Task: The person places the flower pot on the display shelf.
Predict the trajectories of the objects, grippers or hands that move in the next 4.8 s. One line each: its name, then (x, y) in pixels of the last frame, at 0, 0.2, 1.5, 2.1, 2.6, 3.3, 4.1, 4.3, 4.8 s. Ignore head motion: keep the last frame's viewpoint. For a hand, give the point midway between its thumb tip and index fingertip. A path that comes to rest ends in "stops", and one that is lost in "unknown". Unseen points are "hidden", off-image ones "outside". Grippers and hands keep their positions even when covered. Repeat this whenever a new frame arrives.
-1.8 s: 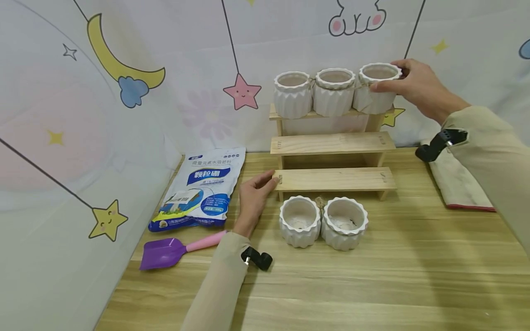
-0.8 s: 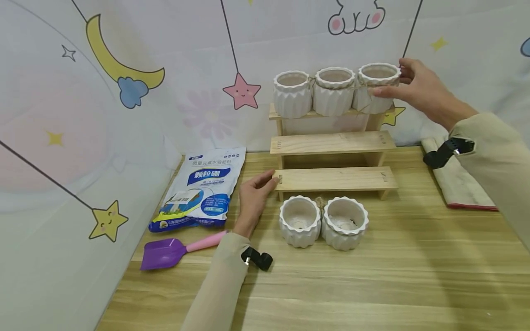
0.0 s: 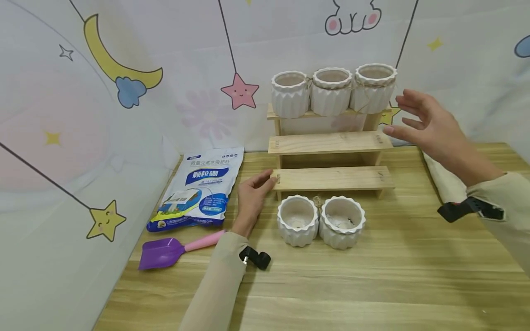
white ribbed flower pot: (342, 222) (342, 222) (342, 222) (342, 222) (342, 222) (344, 219) (345, 208) (348, 206) (352, 199)
right hand: (389, 110) (379, 133) (342, 210) (339, 216) (338, 215) (341, 212) (342, 200) (344, 198) (349, 191)

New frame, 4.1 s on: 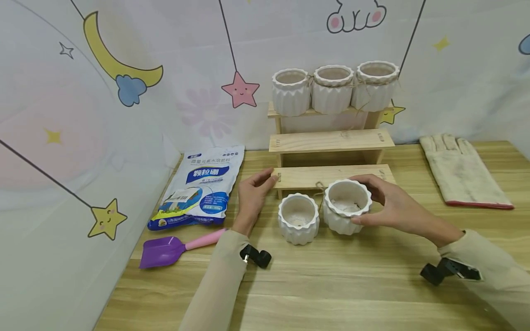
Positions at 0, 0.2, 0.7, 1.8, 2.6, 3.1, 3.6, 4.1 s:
white ribbed flower pot: (346, 207) (349, 205) (353, 198) (344, 152) (327, 135) (319, 134) (314, 133) (313, 132)
right hand: (343, 199) (345, 196) (350, 190) (344, 145) (325, 127) (316, 127) (311, 126) (310, 124)

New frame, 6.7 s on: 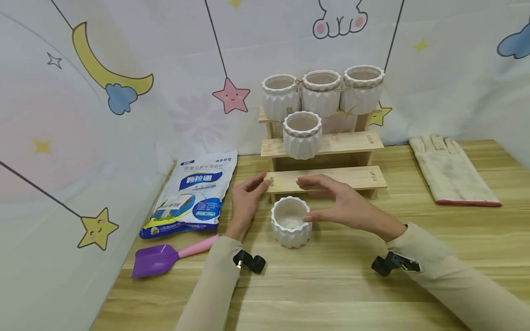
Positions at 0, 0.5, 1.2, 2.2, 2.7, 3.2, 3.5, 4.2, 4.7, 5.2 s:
white ribbed flower pot: (291, 222) (291, 222) (291, 222) (292, 221) (296, 213) (310, 184) (318, 173) (331, 150) (337, 144) (342, 141)
right hand: (296, 198) (293, 208) (292, 212) (290, 214) (295, 206) (310, 179) (319, 166) (331, 144) (336, 138) (342, 135)

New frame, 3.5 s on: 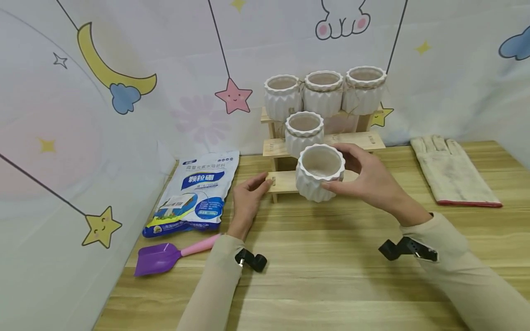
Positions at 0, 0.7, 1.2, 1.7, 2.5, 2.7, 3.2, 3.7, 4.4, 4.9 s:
white ribbed flower pot: (320, 173) (333, 150) (338, 144) (344, 141) (350, 139) (350, 139) (348, 136) stops
right hand: (321, 166) (333, 144) (338, 138) (343, 135) (347, 132) (347, 131) (346, 128) stops

